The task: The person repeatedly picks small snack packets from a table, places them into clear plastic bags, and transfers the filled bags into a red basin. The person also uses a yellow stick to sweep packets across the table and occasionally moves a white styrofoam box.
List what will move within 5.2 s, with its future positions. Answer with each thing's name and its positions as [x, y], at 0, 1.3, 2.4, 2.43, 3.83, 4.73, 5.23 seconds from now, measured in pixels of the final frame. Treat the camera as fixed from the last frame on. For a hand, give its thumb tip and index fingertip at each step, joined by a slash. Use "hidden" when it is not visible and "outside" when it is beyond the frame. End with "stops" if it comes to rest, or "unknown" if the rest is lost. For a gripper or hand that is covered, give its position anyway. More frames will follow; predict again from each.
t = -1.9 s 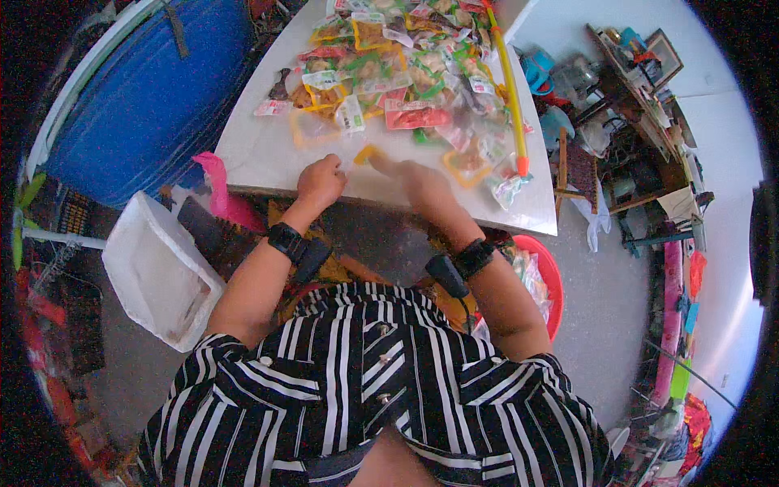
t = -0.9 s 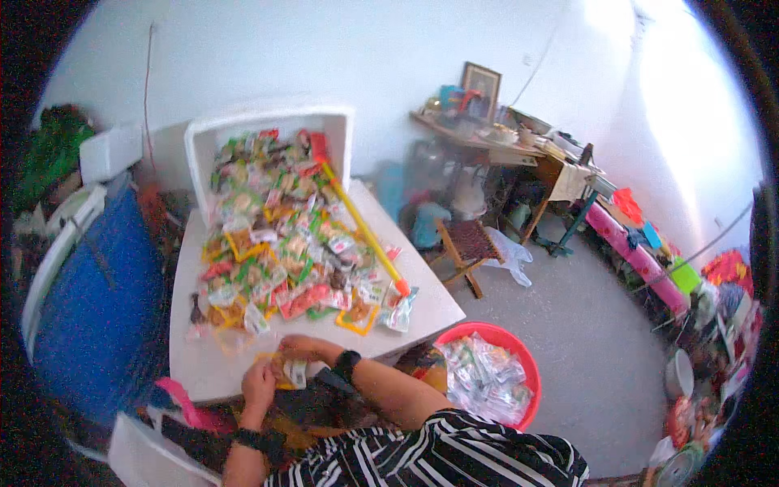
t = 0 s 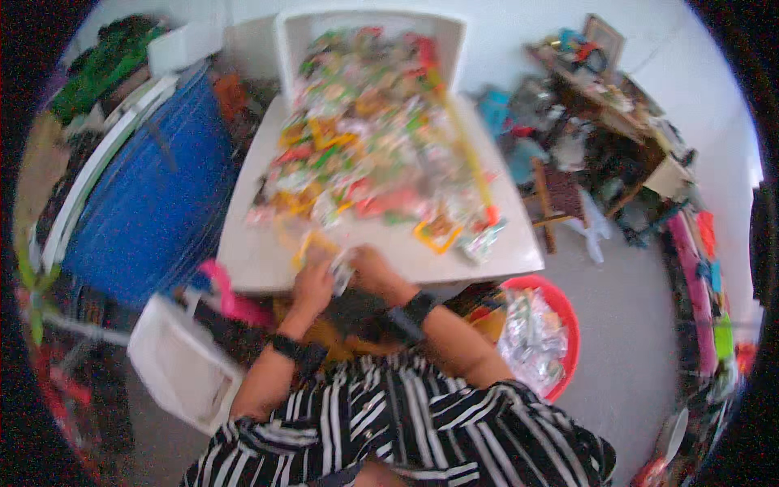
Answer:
yellow-edged snack packet: [321, 257] [299, 251] [300, 252] [299, 253] [303, 254] [296, 252] [296, 254]
yellow-edged snack packet: [298, 226] [298, 226] [341, 198] [341, 202] [381, 263] [342, 268] [312, 263]
clear plastic zip bag: [310, 251] [292, 248] [296, 249] [295, 250] [297, 256] [296, 254] [303, 259]
left hand: [329, 272]/[328, 261] [331, 276]/[329, 279] [333, 275]/[333, 266] [333, 274]/[332, 265] [333, 282]/[321, 275] [330, 268]/[327, 267] [338, 280]/[333, 277]
right hand: [351, 267]/[352, 263] [324, 220]/[330, 215] [366, 201]/[363, 199] [373, 204]/[369, 203] [412, 263]/[411, 253] [355, 260]/[348, 257] [356, 270]/[358, 267]

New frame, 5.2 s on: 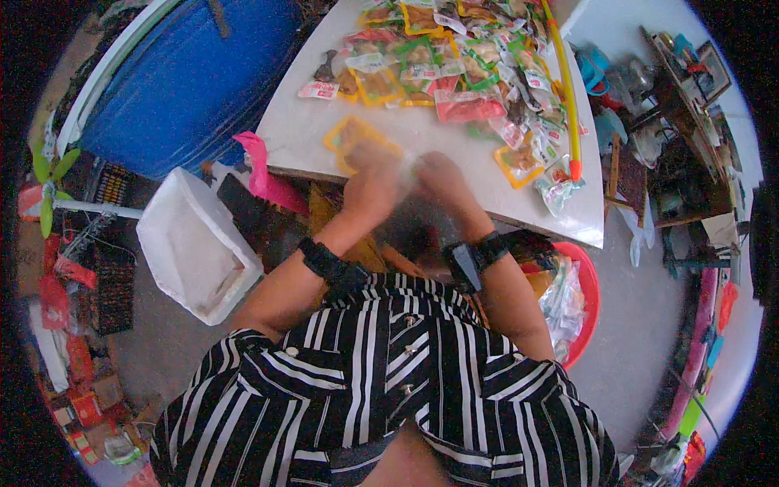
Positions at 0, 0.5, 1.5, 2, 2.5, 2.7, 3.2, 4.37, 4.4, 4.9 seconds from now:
yellow-edged snack packet: [353, 140] [346, 142] [374, 129] [439, 158] [449, 163] [436, 167] [451, 236] hidden hidden hidden
yellow-edged snack packet: [371, 153] [359, 149] [386, 125] [455, 158] [468, 166] [458, 171] [475, 246] hidden hidden hidden
clear plastic zip bag: [359, 147] [357, 147] [390, 97] [452, 127] [484, 149] [475, 154] [474, 233] [526, 341] [528, 336] hidden
left hand: [395, 181]/[389, 176] [386, 194]/[386, 175] [344, 59]/[353, 55] [398, 151]/[415, 134] [421, 148]/[416, 145] [420, 144]/[413, 144] [410, 210]/[417, 212] [334, 170]/[334, 155] [335, 172]/[335, 157] [396, 172]/[385, 162]
right hand: [417, 175]/[420, 172] [405, 181]/[406, 176] [446, 116]/[455, 98] [488, 140]/[487, 133] [494, 169]/[494, 165] [503, 181]/[504, 169] [515, 243]/[517, 236] [538, 347]/[539, 350] [539, 343]/[540, 347] [535, 225]/[537, 219]

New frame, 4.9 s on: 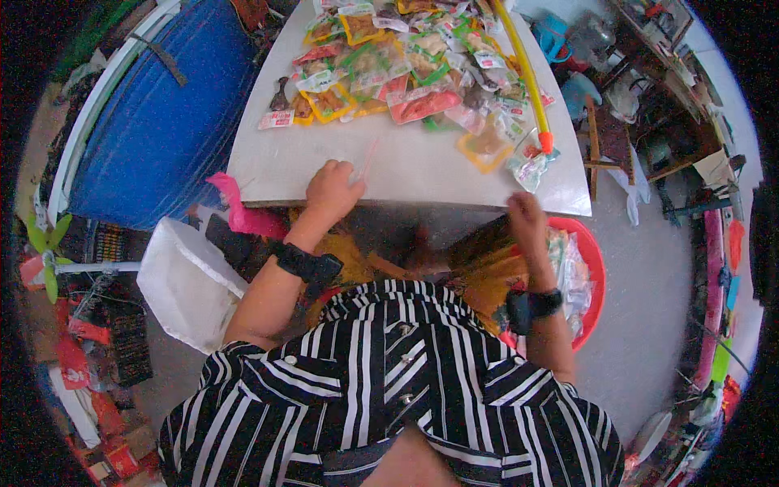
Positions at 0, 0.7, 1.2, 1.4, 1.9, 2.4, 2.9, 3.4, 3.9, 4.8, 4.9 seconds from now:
clear plastic zip bag: [341, 161] [331, 156] [326, 157] [324, 159] [330, 157] [331, 158] [331, 157] [328, 152] [324, 154] [330, 161] [331, 162]
red snack packet: [425, 106] [425, 106] [425, 106] [425, 106] [425, 106] [425, 106] [425, 106] [425, 106] [425, 106] [399, 158] [396, 166]
left hand: [358, 182]/[347, 174] [343, 166]/[340, 168] [344, 168]/[342, 174] [339, 165]/[341, 170] [345, 167]/[343, 169] [343, 169]/[341, 171] [340, 167]/[341, 172] [343, 160]/[336, 160] [341, 166]/[338, 162] [360, 168]/[355, 163] [361, 172]/[355, 162]
right hand: [511, 205]/[512, 199] [347, 163]/[351, 170] [344, 173]/[347, 171] [349, 185]/[351, 178] [348, 175]/[352, 177] [346, 176]/[350, 177] [348, 184]/[350, 179] [348, 166]/[351, 170] [408, 126]/[411, 113] [414, 189]/[410, 167] [406, 186]/[405, 170]

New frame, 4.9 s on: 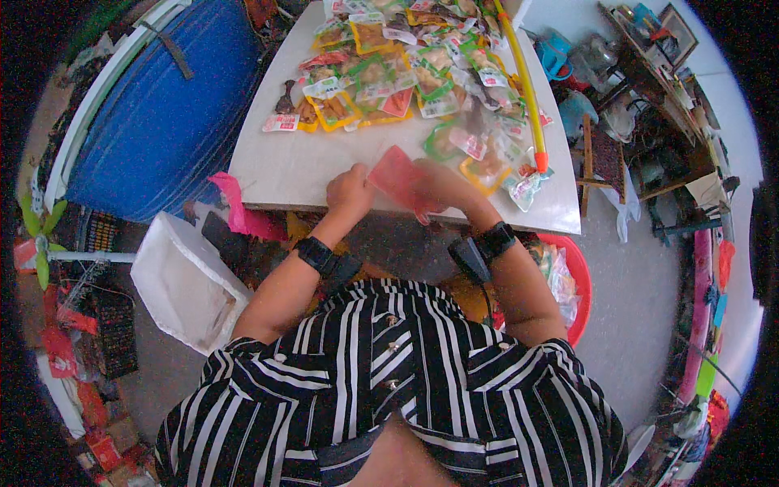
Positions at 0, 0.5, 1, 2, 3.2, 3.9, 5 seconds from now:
clear plastic zip bag: [338, 170] [356, 178] [361, 178] [345, 176] [345, 158] stops
red snack packet: [403, 180] [405, 194] [400, 194] [355, 180] [349, 159] stops
red snack packet: [397, 102] [397, 102] [397, 102] [397, 102] [395, 101] [422, 181] [433, 197]
left hand: [367, 183]/[361, 172] [378, 193]/[385, 170] [372, 194]/[378, 175] [379, 195]/[387, 180] [378, 193]/[378, 186] [404, 202]/[408, 185] [371, 186]/[367, 182]
right hand: [412, 200]/[411, 184] [401, 186]/[411, 187] [428, 206]/[437, 215] [391, 199]/[390, 194] [402, 100]/[408, 100] [440, 173]/[433, 168] [456, 211]/[452, 204]

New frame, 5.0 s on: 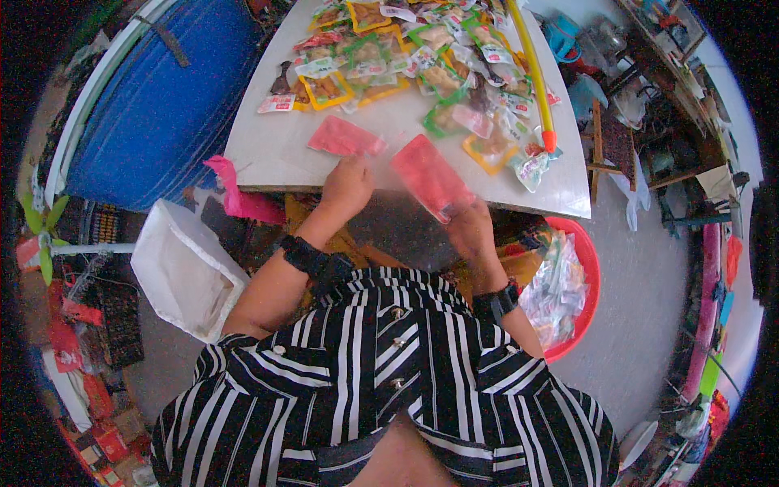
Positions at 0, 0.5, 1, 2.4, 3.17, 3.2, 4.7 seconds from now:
clear plastic zip bag: [343, 142] [344, 143] [338, 149] [490, 240] [596, 305] [597, 308] hidden
red snack packet: [344, 139] [340, 137] [334, 142] [484, 245] [593, 305] [594, 308] hidden
red snack packet: [430, 178] [398, 172] [341, 153] [474, 245] [594, 310] [595, 312] hidden
left hand: [369, 169]/[365, 165] [373, 174]/[367, 174] [370, 184]/[364, 180] [383, 164]/[386, 163] [367, 243]/[368, 241] [365, 244]/[367, 243] [210, 291]/[205, 293]
right hand: [458, 194]/[454, 188] [414, 193]/[415, 191] [372, 172]/[373, 174] [430, 215]/[434, 186] [605, 313]/[605, 311] [605, 316]/[605, 315] [530, 251]/[532, 240]

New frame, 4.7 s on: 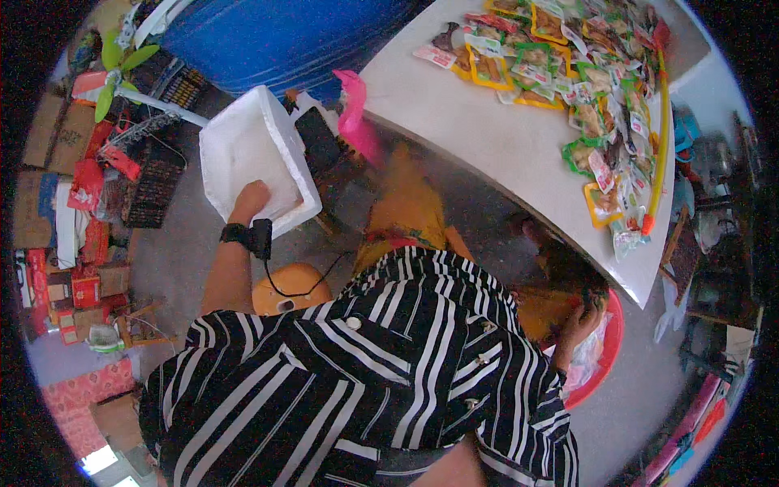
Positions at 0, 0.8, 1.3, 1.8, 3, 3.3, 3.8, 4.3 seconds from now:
clear plastic zip bag: [268, 183] [258, 197] [376, 93] [487, 154] [476, 152] [478, 152] [480, 151] [481, 133]
left hand: [268, 191]/[261, 190] [248, 184]/[246, 190] [410, 79]/[412, 80] [525, 153]/[519, 151] [505, 158]/[508, 144] [501, 161]/[507, 147] [500, 152]/[502, 136] [496, 156]/[492, 150]
right hand: [585, 304]/[592, 295] [583, 307]/[590, 296] [579, 231]/[582, 227] [514, 159]/[512, 158] [509, 161]/[515, 152] [509, 156]/[515, 156] [515, 160]/[516, 157] [554, 163]/[561, 153]

